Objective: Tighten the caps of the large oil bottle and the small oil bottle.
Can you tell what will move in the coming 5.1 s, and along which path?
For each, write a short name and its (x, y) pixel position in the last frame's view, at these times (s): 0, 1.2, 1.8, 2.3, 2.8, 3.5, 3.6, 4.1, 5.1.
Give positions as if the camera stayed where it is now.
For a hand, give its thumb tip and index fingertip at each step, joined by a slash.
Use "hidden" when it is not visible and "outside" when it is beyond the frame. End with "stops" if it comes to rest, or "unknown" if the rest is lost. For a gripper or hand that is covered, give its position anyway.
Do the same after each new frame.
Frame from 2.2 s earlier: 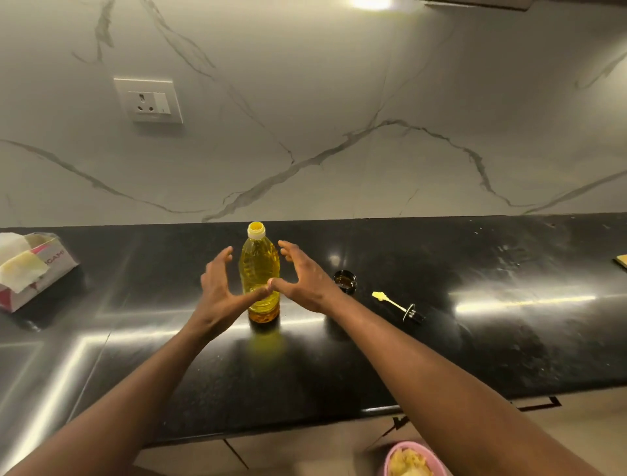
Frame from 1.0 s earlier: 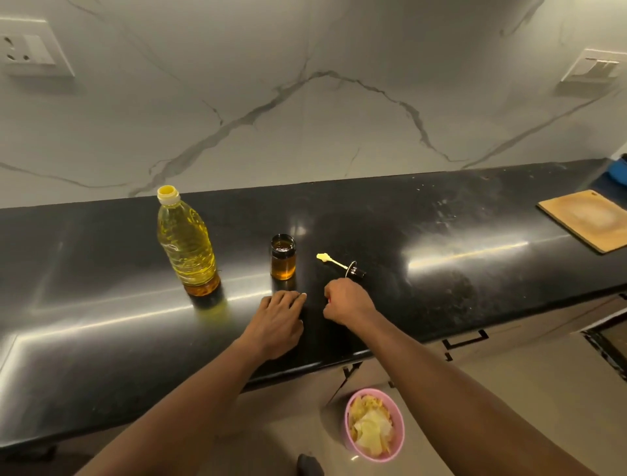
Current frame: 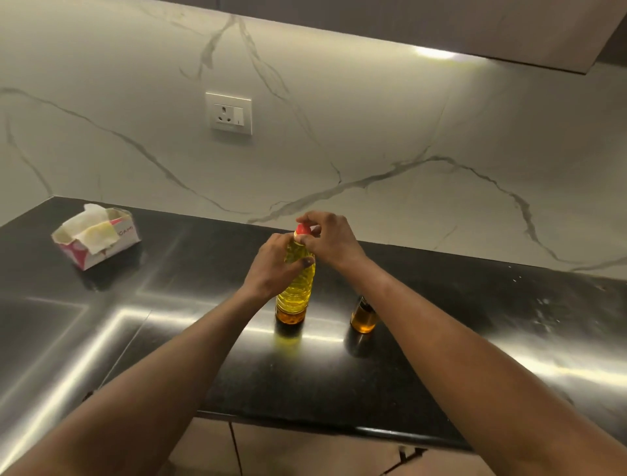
black cap with oil brush: (435, 340) (435, 340) (441, 345) (450, 326) (403, 284) (371, 296) stops
left hand: (312, 260)/(303, 242) (390, 304)/(390, 258) (411, 380)/(414, 341) (394, 357)/(393, 327) (371, 319)/(355, 291) (374, 312)/(361, 291) (374, 311)/(361, 291) (376, 312)/(362, 292) (327, 154)/(307, 108)
right hand: (298, 237)/(298, 221) (403, 276)/(411, 263) (430, 360)/(440, 345) (448, 335)/(450, 325) (404, 287)/(395, 275) (371, 296)/(365, 287) (370, 295)/(364, 287) (370, 296)/(371, 290) (331, 163)/(342, 116)

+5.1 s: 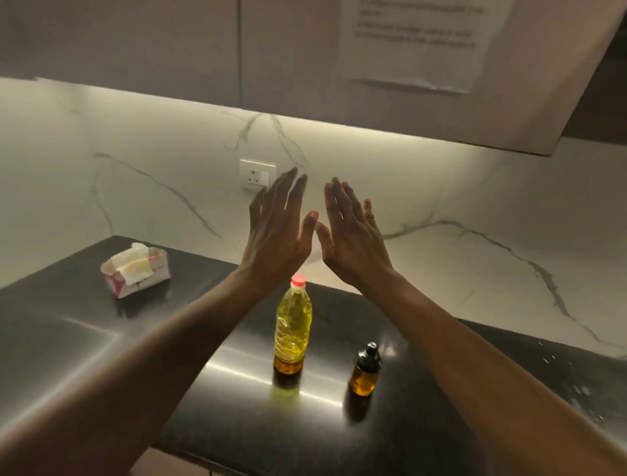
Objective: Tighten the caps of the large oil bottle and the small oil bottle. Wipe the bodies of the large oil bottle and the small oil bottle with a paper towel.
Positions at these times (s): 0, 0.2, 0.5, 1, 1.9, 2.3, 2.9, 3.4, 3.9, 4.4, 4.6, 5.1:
folded paper towel: (135, 271) (135, 271) (135, 271) (135, 271) (115, 254) (136, 242) (266, 279) (287, 276) (304, 273) (306, 312) (311, 301) (311, 301)
left hand: (309, 214)/(296, 177) (249, 198)/(226, 158) (161, 208)/(125, 171) (83, 245)/(62, 220) (118, 254)/(108, 241) (130, 239)/(141, 243) (249, 293)/(255, 293) (298, 295)/(294, 281) (296, 290)/(296, 290) (301, 294)/(300, 285) (303, 294)/(301, 285) (301, 291)/(301, 291)
right hand: (318, 221)/(329, 184) (270, 206)/(280, 166) (195, 212)/(203, 173) (153, 252)/(151, 244) (126, 247)/(121, 247) (135, 241)/(139, 242) (269, 272)/(268, 260) (300, 284)/(295, 274) (298, 297)/(290, 274) (303, 309)/(299, 292) (309, 296)/(301, 285) (309, 299)/(300, 285)

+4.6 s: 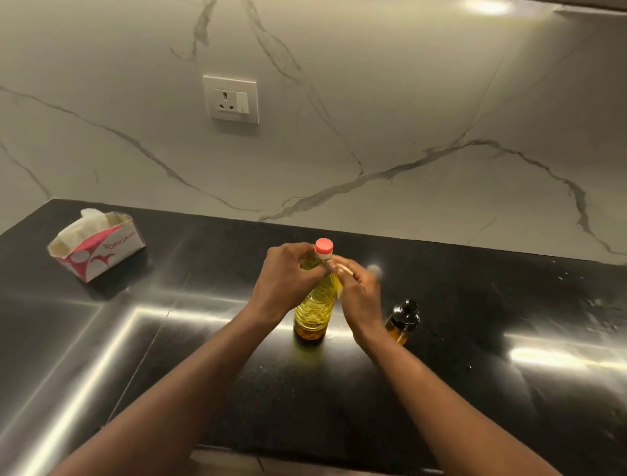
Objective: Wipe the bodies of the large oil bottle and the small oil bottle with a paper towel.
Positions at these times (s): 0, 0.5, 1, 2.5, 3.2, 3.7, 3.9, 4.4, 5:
large yellow oil bottle: (316, 296) (321, 303) (322, 303) (329, 302) (323, 302) (319, 302) stops
folded paper towel: (343, 270) (349, 273) (341, 294) (353, 279) (350, 276) (344, 281) (342, 295) (342, 297) (341, 265)
left hand: (333, 265)/(327, 251) (329, 260)/(327, 258) (340, 257)/(326, 257) (344, 265)/(334, 262) (337, 262)/(327, 253) (334, 264)/(326, 248) stops
right hand: (339, 263)/(327, 252) (344, 271)/(328, 253) (338, 303)/(335, 274) (345, 272)/(329, 263) (342, 276)/(332, 259) (338, 276)/(330, 257) (338, 287)/(323, 296) (338, 281)/(320, 280) (338, 264)/(321, 256)

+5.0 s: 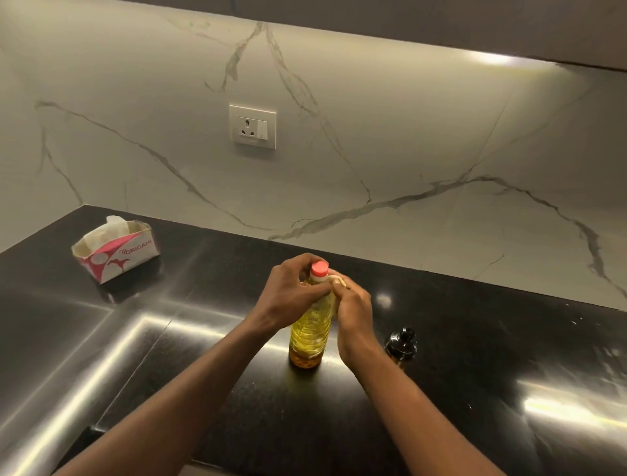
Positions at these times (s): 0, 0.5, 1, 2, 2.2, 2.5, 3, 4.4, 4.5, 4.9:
folded paper towel: (337, 285) (339, 288) (339, 302) (339, 305) (343, 305) (337, 302) (334, 304) (339, 298) (336, 331) (337, 295)
right hand: (335, 284)/(319, 275) (337, 285)/(320, 278) (343, 289)/(323, 285) (341, 285)/(321, 293) (338, 305)/(331, 289) (336, 284)/(319, 293) (335, 285)/(316, 296) (338, 303)/(325, 292) (339, 323)/(321, 323) (338, 294)/(323, 284)

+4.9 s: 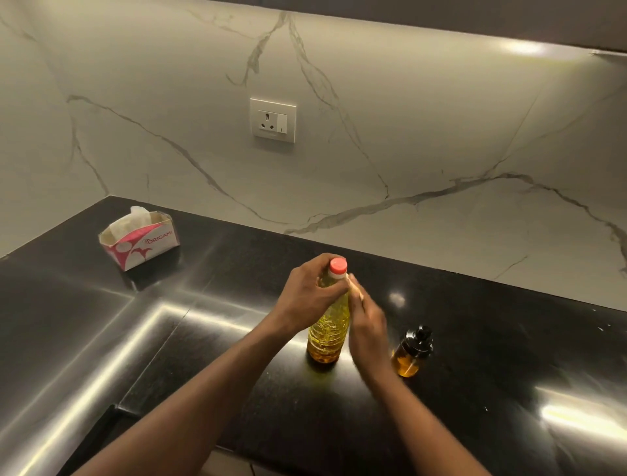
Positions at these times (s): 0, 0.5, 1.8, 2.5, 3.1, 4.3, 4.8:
large yellow oil bottle: (330, 319) (331, 319) (330, 319) (326, 320) (323, 317) (319, 317) (315, 319)
red bottle cap: (338, 265) (334, 266) (334, 267) (333, 269) (331, 264) (328, 266) (323, 269)
folded paper towel: (354, 290) (350, 312) (350, 318) (343, 339) (334, 353) (340, 320) (338, 324)
left hand: (347, 284)/(344, 265) (348, 287)/(339, 271) (350, 279)/(339, 274) (345, 285)/(342, 270) (347, 281)/(338, 266) (338, 283)/(329, 266) (335, 286)/(331, 271)
right hand: (354, 288)/(339, 278) (351, 309)/(332, 311) (351, 299)/(332, 308) (347, 317)/(327, 323) (340, 333)/(329, 337) (346, 304)/(324, 312) (343, 307)/(328, 325)

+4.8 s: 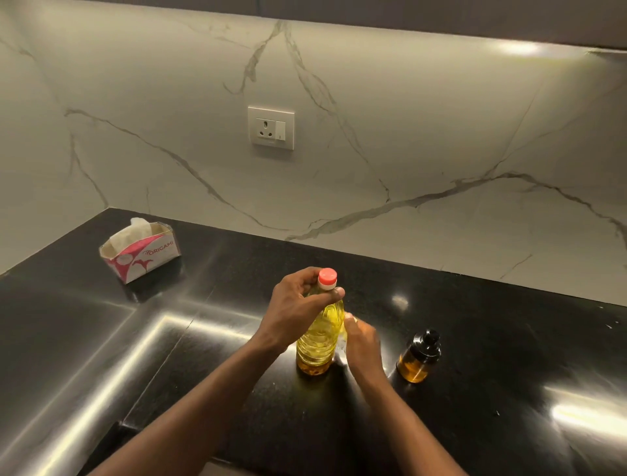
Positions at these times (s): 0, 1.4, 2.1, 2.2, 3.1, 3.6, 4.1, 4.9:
large yellow oil bottle: (321, 328) (320, 333) (316, 333) (317, 333) (308, 320) (306, 272) (303, 267) (302, 248)
red bottle cap: (327, 276) (326, 281) (324, 280) (325, 281) (313, 271) (282, 196) (281, 182) (258, 166)
folded paper towel: (344, 331) (333, 365) (337, 350) (339, 330) (330, 359) hidden hidden (351, 332)
left hand: (340, 293)/(335, 278) (343, 293)/(328, 286) (342, 296)/(329, 293) (342, 296)/(331, 290) (329, 346)/(301, 317) (334, 297)/(307, 276) (329, 286)/(302, 268) (338, 268)/(306, 250)
right hand: (348, 314)/(334, 332) (345, 345)/(327, 340) (332, 329)/(320, 339) (333, 311)/(319, 320) (334, 346)/(316, 346) (349, 291)/(327, 305) (344, 294)/(321, 306) (372, 311)/(345, 308)

